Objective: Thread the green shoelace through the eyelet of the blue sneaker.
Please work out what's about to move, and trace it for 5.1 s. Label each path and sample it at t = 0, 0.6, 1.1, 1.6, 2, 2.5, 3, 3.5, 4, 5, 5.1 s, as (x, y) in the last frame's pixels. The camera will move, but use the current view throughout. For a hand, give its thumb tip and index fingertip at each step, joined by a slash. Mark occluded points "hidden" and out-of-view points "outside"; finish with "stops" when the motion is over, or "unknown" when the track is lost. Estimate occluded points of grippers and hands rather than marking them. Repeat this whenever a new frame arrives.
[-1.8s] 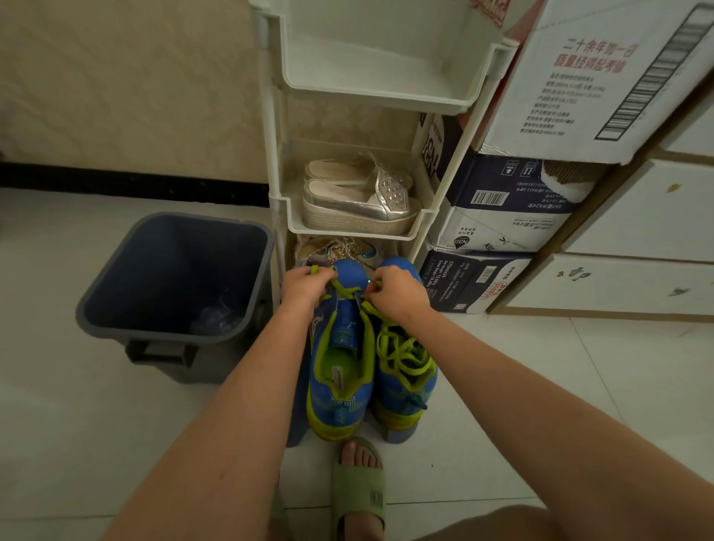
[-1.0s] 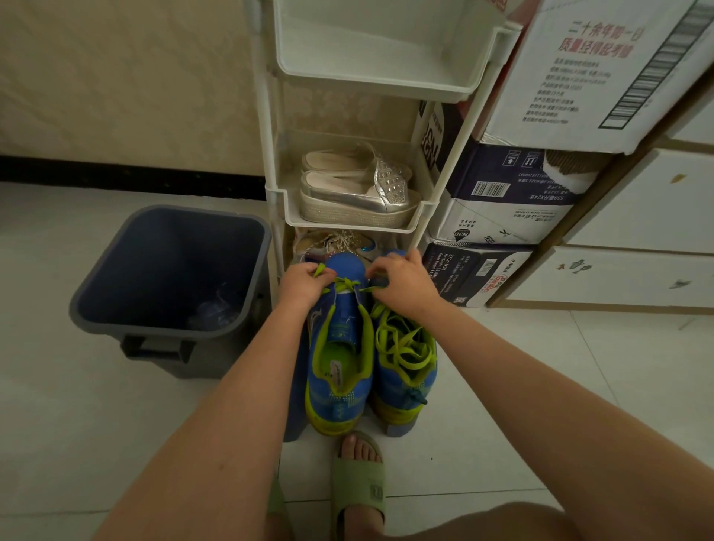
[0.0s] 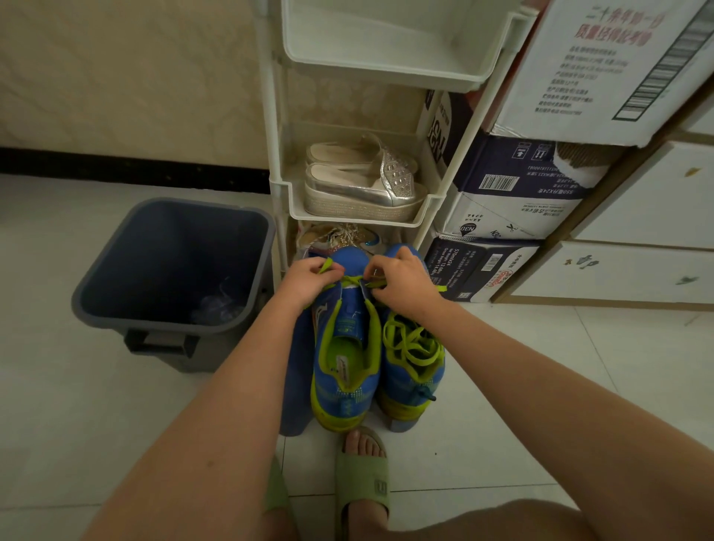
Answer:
left hand: (340, 274)/(341, 270) (345, 269)/(341, 273) (344, 272)/(335, 284) (349, 278)/(349, 278) (348, 274)/(346, 277) (352, 283)/(352, 282) (356, 281)/(356, 276) (357, 279)/(349, 274) (352, 276)/(341, 280) (340, 274)/(331, 276) (341, 275)/(333, 281)
right hand: (376, 288)/(366, 273) (369, 271)/(368, 271) (382, 272)/(384, 281) (371, 287)/(363, 278) (370, 268)/(372, 270) (374, 288)/(369, 277) (365, 270)/(361, 270) (366, 279)/(369, 278) (368, 284)/(372, 287) (363, 275)/(379, 278) (365, 275)/(378, 281)

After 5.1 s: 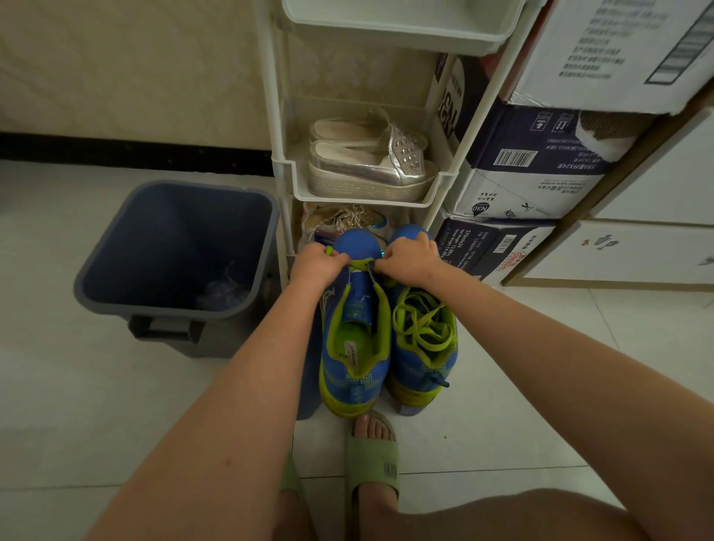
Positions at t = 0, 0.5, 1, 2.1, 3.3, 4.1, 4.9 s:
green shoelace: (358, 263) (356, 264) (348, 265) (335, 268) (351, 269) (344, 272) (330, 269)
left hand: (349, 258)/(340, 264) (338, 259)/(328, 266) (345, 274)/(329, 279) (267, 235)/(282, 243) (349, 271)/(337, 277) (339, 252)/(333, 266) (282, 243)/(290, 252)
right hand: (373, 258)/(387, 264) (393, 230)/(382, 240) (359, 274)/(356, 265) (375, 243)/(363, 242) (394, 247)/(381, 253) (410, 255)/(386, 251) (392, 260)/(373, 265)

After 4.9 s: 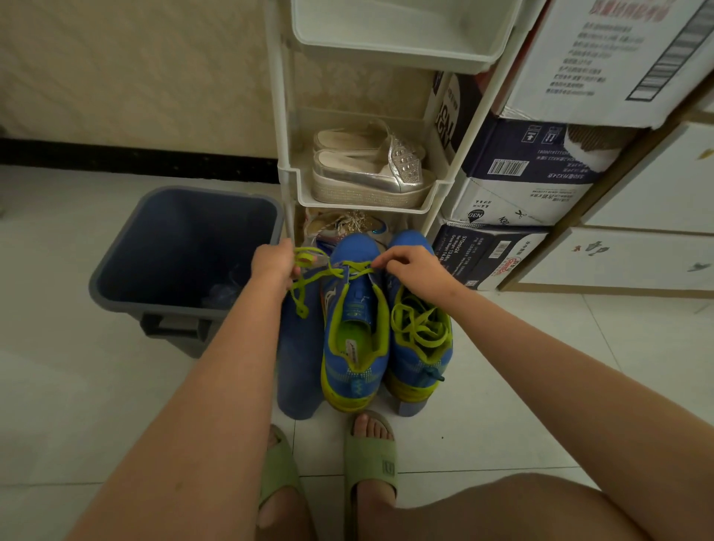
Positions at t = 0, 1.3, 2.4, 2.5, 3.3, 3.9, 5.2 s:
green shoelace: (332, 271) (319, 294) (339, 269) (340, 268) (334, 269) (330, 275) (344, 271)
left hand: (287, 246)/(294, 255) (332, 264)/(315, 274) (331, 198)/(355, 217) (323, 195)/(339, 198) (307, 257)/(313, 265) (356, 208)/(359, 246) (353, 232)/(358, 235)
right hand: (391, 263)/(373, 267) (319, 266)/(319, 267) (336, 216)/(321, 228) (345, 234)/(332, 251) (384, 201)/(382, 202) (355, 237)/(342, 245) (374, 248)/(378, 259)

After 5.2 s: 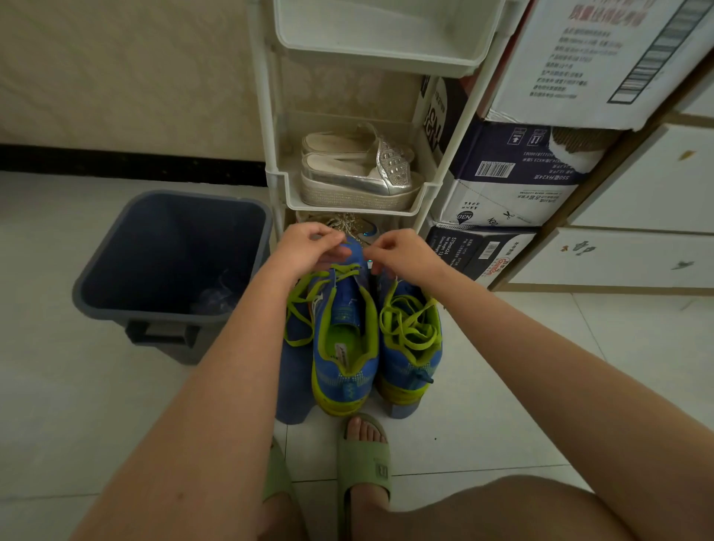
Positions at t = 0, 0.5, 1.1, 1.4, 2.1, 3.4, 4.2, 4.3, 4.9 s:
green shoelace: (332, 274) (355, 270) (351, 271) (351, 270) (338, 275) (340, 270) (348, 274) stops
left hand: (342, 235)/(346, 238) (355, 277)/(354, 271) (358, 277)/(356, 270) (355, 278)/(350, 259) (304, 283)/(305, 279) (330, 273)/(321, 260) (334, 270)/(346, 266) (335, 272)/(345, 265) (335, 266)/(341, 266)
right hand: (362, 251)/(367, 262) (369, 275)/(376, 285) (371, 280)/(376, 284) (368, 278)/(368, 282) (400, 217)/(396, 226) (369, 269)/(371, 272) (366, 268)/(365, 272) (367, 274)/(368, 275) (375, 257)/(371, 265)

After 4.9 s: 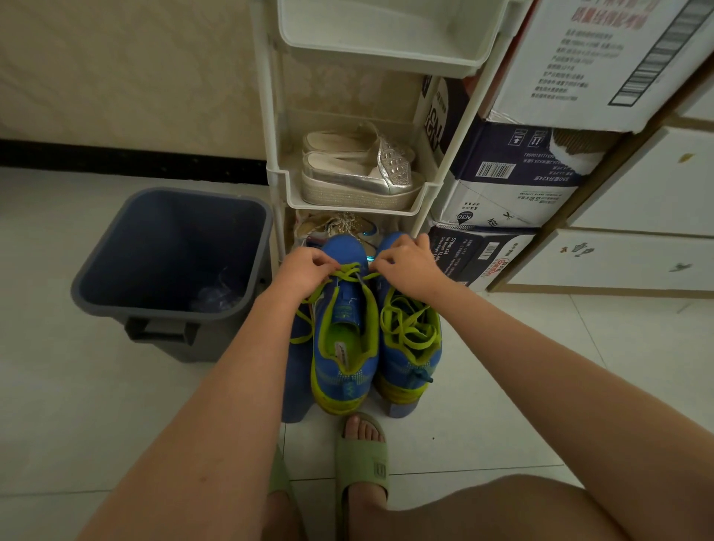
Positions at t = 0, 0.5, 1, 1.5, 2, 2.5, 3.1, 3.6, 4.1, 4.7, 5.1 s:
green shoelace: (347, 273) (347, 271) (342, 271) (336, 273) (333, 273) (335, 276) (345, 275) (330, 279) (344, 272) (343, 273) (332, 276)
left hand: (335, 265)/(341, 265) (335, 269)/(336, 265) (340, 287)/(326, 287) (322, 288)/(323, 288) (327, 287)/(324, 288) (285, 252)/(286, 252) (340, 279)/(320, 290) (266, 292)/(259, 307) (339, 276)/(323, 271) (327, 274)/(307, 273) (312, 273)/(300, 283)
right hand: (375, 256)/(371, 264) (373, 254)/(385, 269) (356, 271)/(350, 270) (347, 276)/(342, 280) (340, 278)/(336, 282) (375, 244)/(362, 241) (353, 284)/(377, 296) (359, 282)/(382, 293) stops

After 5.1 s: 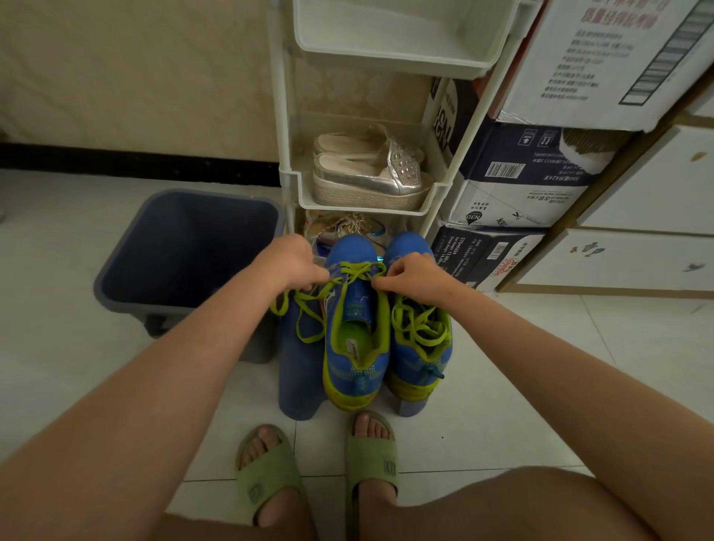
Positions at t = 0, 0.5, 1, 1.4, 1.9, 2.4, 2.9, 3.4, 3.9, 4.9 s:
left hand: (324, 271)/(313, 281) (343, 268)/(346, 274) (334, 281)/(327, 286) (332, 275)/(326, 291) (334, 279)/(331, 292) (327, 281)/(321, 282) (320, 280)/(326, 288) (335, 278)/(335, 280) (325, 283)/(331, 288) (326, 281)/(333, 285)
right hand: (370, 277)/(392, 291) (372, 275)/(389, 289) (370, 276)/(389, 290) (385, 254)/(383, 266) (365, 279)/(373, 274) (368, 276)/(367, 271) (357, 280)/(359, 279) (359, 274)/(355, 274) (352, 284)/(351, 281) (365, 285)/(366, 279)

